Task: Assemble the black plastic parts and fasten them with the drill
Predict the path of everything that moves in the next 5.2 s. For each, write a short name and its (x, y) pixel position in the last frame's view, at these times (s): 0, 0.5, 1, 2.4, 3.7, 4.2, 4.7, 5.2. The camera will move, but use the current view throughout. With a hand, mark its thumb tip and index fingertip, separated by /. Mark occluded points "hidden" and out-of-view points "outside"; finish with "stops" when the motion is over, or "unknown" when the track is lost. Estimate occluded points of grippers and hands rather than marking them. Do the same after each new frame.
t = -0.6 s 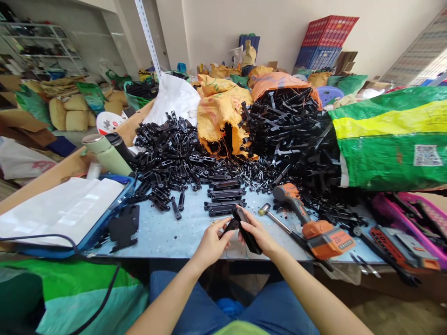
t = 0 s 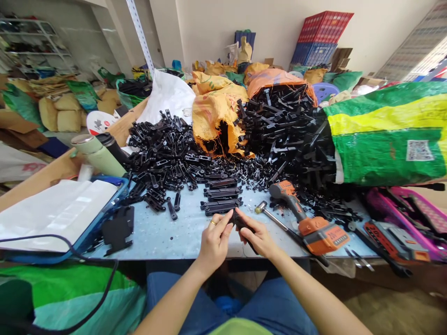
black plastic base piece: (244, 231) (233, 234) (225, 231) (216, 234) (231, 231) (224, 232) (231, 231) (237, 230)
short black plastic link: (229, 221) (216, 240) hidden hidden (218, 248) (217, 248) (223, 243) (232, 250)
long black plastic arm: hidden hidden (267, 184) (261, 234) (268, 242) stops
left hand: (230, 227)/(234, 212) (221, 236)/(219, 221) (226, 235)/(230, 226) (243, 244)/(240, 226) (215, 229)/(214, 227) (215, 227)/(213, 223) (226, 244)/(222, 251) (232, 231)/(235, 223)
right hand: (240, 231)/(235, 210) (262, 181)/(264, 176) (264, 197)/(266, 194) (248, 240)/(252, 235) (253, 223)/(251, 223) (233, 235)/(225, 226) (225, 235)/(212, 227) (225, 256)/(228, 242)

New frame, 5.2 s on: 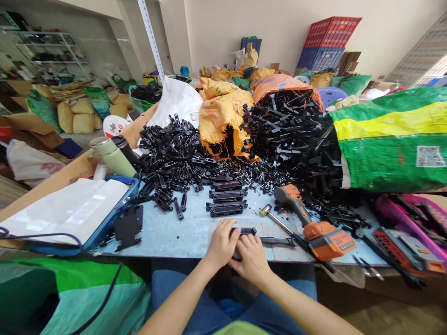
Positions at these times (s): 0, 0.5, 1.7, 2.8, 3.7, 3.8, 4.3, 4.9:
black plastic base piece: (241, 232) (237, 232) (225, 224) (223, 218) stops
black plastic base piece: hidden hidden hidden hidden (220, 172) (222, 181) (251, 234) (243, 236)
short black plastic link: hidden hidden hidden hidden (195, 217) (200, 225) (207, 230) (220, 228)
left hand: (236, 232)/(239, 225) (249, 240)/(251, 226) (235, 229)/(237, 219) (184, 202)/(179, 202) (194, 218)/(195, 223) (203, 221)/(204, 226) (210, 231)/(209, 232) (222, 231)/(226, 219)
right hand: (229, 257)/(232, 244) (234, 256)/(232, 252) (242, 177)/(239, 175) (217, 155)/(218, 153) (227, 176)/(224, 173) (229, 185)/(225, 178) (253, 241)/(252, 224) (239, 225)/(231, 212)

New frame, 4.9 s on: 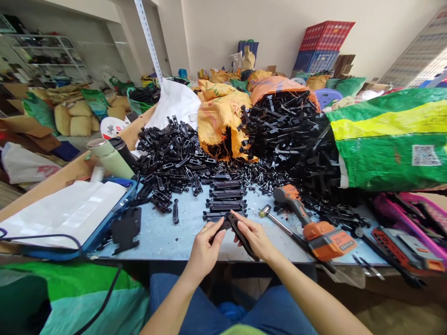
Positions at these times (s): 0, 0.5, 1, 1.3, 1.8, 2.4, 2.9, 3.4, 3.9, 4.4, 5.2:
black plastic base piece: (243, 236) (236, 237) (232, 235) (234, 235) (217, 234) (215, 238) (224, 237) (237, 239) stops
short black plastic link: (220, 229) (224, 230) (221, 244) (229, 254) hidden hidden hidden (227, 251) (227, 251) (226, 251) (236, 252)
long black plastic arm: hidden hidden hidden hidden (260, 241) (248, 249) (258, 249) (268, 254) (268, 254) (268, 254) (260, 251)
left hand: (223, 232)/(226, 220) (225, 230)/(226, 215) (225, 239)/(221, 222) (228, 236)/(238, 229) (232, 236)/(237, 230) (241, 259)/(236, 235) (255, 243)/(252, 225) (262, 191)/(261, 189) (215, 221)/(218, 225) (219, 231)/(223, 225) (247, 247)/(238, 238)
right hand: (239, 225)/(231, 213) (234, 234)/(230, 214) (257, 169)/(258, 165) (269, 162)/(273, 156) (270, 254)/(256, 238) (260, 253)/(258, 246) (269, 254)/(264, 245) (322, 213)/(317, 210) (320, 208)/(317, 205) (271, 225)/(271, 221) (263, 254)/(272, 246)

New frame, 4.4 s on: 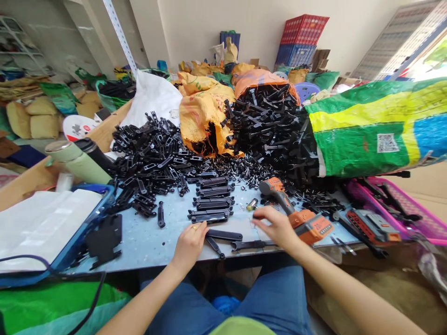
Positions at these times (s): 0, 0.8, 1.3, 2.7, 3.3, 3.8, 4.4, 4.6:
orange cordless drill: (292, 211) (292, 211) (292, 211) (320, 203) (297, 178) (259, 177) (214, 176) (212, 183)
black plastic base piece: (223, 235) (227, 234) (240, 276) hidden hidden hidden hidden hidden
short black plastic link: (214, 247) (225, 246) hidden hidden hidden hidden hidden hidden
long black plastic arm: (253, 245) (248, 242) (249, 270) hidden hidden hidden hidden hidden
left hand: (207, 228)/(210, 221) (235, 240)/(226, 232) (226, 294)/(236, 243) (229, 196)/(221, 186) (234, 196)/(222, 185) (235, 198)/(222, 186) (236, 198)/(223, 186) (236, 215)/(222, 199)
right hand: (257, 217)/(256, 212) (251, 245)/(259, 236) (234, 232)/(229, 213) (302, 191)/(302, 191) (272, 177)/(274, 176) unknown

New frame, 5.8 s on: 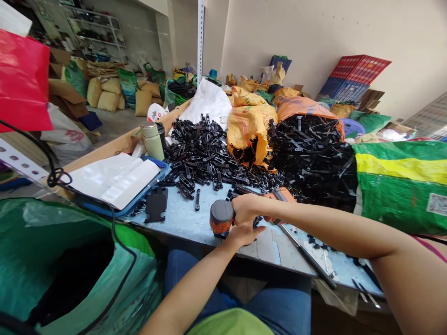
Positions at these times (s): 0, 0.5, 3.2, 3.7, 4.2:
orange cordless drill: (248, 210) (289, 191) (290, 234) (358, 247) (344, 240)
left hand: (264, 227)/(255, 209) (252, 247)/(247, 215) (253, 238)/(248, 212) (251, 238)/(247, 211) (252, 239)/(249, 214)
right hand: (241, 226)/(239, 220) (275, 193)/(275, 191) (284, 240)/(281, 234) (339, 226)/(343, 230) (339, 225)/(354, 229)

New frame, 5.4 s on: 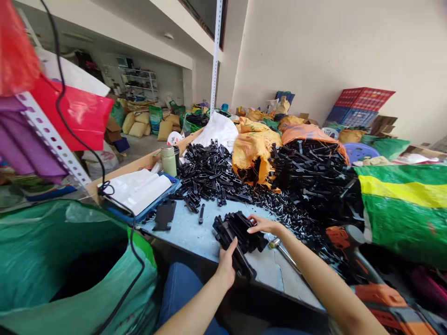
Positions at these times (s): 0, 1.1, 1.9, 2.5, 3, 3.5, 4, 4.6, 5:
yellow-orange woven sack: (254, 153) (254, 153) (254, 153) (255, 150) (264, 151) (273, 153) (268, 154) stops
handful of black plastic links: hidden hidden (191, 191) (213, 203) (214, 207) stops
black plastic base piece: hidden hidden hidden hidden hidden (259, 182) (254, 208) (261, 241) (253, 245)
left hand: (234, 236)/(236, 237) (52, 242)/(39, 236) (201, 186)/(192, 190) (220, 205)/(214, 196) unknown
right hand: (248, 232)/(246, 221) (87, 249)/(93, 234) (254, 264)/(252, 271) (258, 169)/(270, 166) unknown

